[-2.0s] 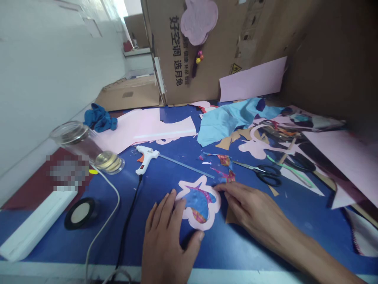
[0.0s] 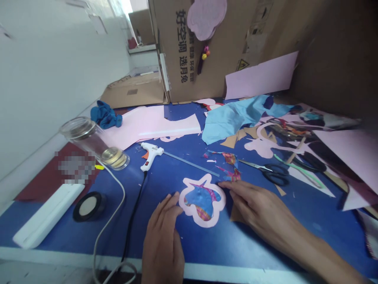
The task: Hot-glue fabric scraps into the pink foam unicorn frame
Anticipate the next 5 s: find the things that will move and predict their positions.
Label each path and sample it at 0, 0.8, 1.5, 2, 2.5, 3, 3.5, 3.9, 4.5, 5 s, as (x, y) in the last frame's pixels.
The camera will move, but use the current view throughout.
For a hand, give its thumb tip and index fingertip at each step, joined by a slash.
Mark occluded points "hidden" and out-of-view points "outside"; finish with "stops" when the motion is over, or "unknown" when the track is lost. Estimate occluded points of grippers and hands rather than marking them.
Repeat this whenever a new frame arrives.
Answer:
small brown cardboard rectangle: (236, 215) (236, 215) (236, 215) (236, 215) (236, 215) (236, 215) (236, 215) (236, 215) (231, 206) (256, 203)
left hand: (169, 229)/(183, 210) (179, 230)/(195, 207) (180, 227)/(193, 208) (175, 190)/(184, 180) (178, 186)/(193, 177) (189, 207)/(201, 190) stops
right hand: (236, 195)/(218, 186) (225, 195)/(209, 182) (215, 197)/(206, 184) (215, 197)/(206, 184) (216, 197)/(206, 184) (216, 196)/(206, 184) (219, 191)/(208, 179) (228, 192)/(215, 179) (236, 205)/(219, 189) (268, 213)/(250, 196)

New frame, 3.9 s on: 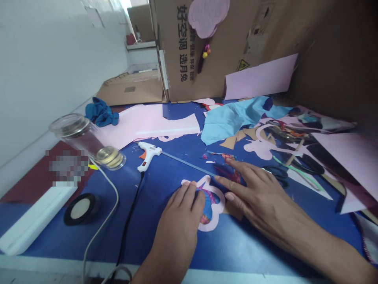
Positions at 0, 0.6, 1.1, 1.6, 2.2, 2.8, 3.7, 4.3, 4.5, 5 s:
small brown cardboard rectangle: (234, 210) (231, 210) (256, 207) (269, 205) stops
left hand: (186, 211)/(202, 194) (186, 211)/(203, 193) (185, 209)/(203, 192) (188, 209)/(202, 191) (188, 210)/(202, 192) (181, 208)/(194, 189) (170, 199)/(183, 185) (172, 220)/(192, 206) (174, 224)/(193, 214) (177, 229)/(195, 213)
right hand: (227, 195)/(214, 181) (235, 209)/(219, 191) (267, 216)/(249, 199) (225, 222)/(211, 203) (217, 205)/(201, 187) (219, 205)/(195, 189) stops

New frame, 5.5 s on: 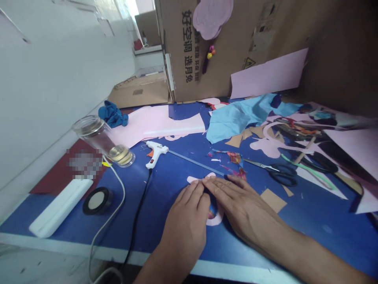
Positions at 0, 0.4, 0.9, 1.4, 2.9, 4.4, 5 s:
left hand: (202, 207)/(212, 193) (206, 207)/(216, 187) (201, 206)/(212, 194) (200, 205)/(210, 195) (190, 205)/(203, 195) (196, 203)/(208, 191) (183, 190)/(199, 178)
right hand: (226, 200)/(200, 181) (225, 200)/(202, 182) (246, 184)/(219, 172) (235, 183)/(212, 178) (226, 185)/(207, 179) stops

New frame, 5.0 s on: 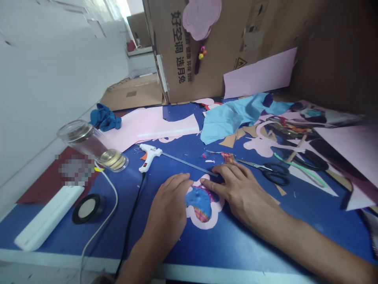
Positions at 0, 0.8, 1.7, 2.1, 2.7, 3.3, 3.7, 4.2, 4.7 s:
left hand: (177, 194)/(193, 181) (173, 217)/(189, 208) (172, 216)/(189, 208) (164, 212)/(180, 206) (161, 214)/(178, 214) stops
right hand: (221, 188)/(202, 182) (221, 185)/(203, 182) (222, 185)/(202, 182) (217, 170)/(199, 168) (177, 165)/(189, 178) (173, 168)/(189, 181) stops

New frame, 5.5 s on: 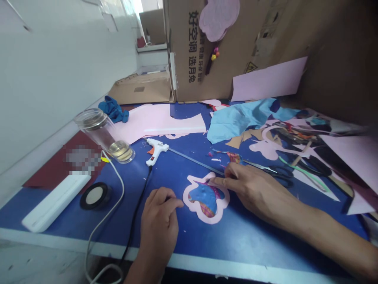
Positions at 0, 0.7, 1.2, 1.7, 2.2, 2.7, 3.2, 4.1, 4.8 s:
left hand: (167, 204)/(183, 207) (167, 203)/(183, 207) (168, 204)/(184, 205) (213, 204)/(216, 199) (210, 207)/(213, 196) (200, 203)/(213, 196) (199, 204)/(215, 196) (198, 203)/(215, 194) (199, 204)/(216, 197)
right hand: (228, 184)/(210, 184) (229, 184)/(211, 184) (228, 187)/(212, 186) (224, 188)/(214, 188) (225, 189)/(214, 189) (256, 164)/(241, 161) (230, 172)/(228, 168) (218, 163)/(218, 158) (222, 172)/(221, 168)

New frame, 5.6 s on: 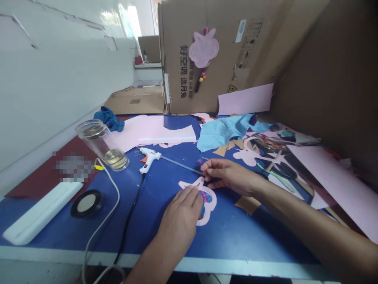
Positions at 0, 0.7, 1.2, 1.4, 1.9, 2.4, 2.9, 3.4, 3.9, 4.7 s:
right hand: (204, 173)/(205, 171) (205, 177)/(206, 175) (209, 185)/(207, 180) (210, 188)/(207, 182) (211, 178)/(205, 175) (204, 169)/(200, 164) (202, 169)/(199, 165) (202, 170)/(199, 166) (202, 172)/(198, 168) (204, 181)/(198, 178)

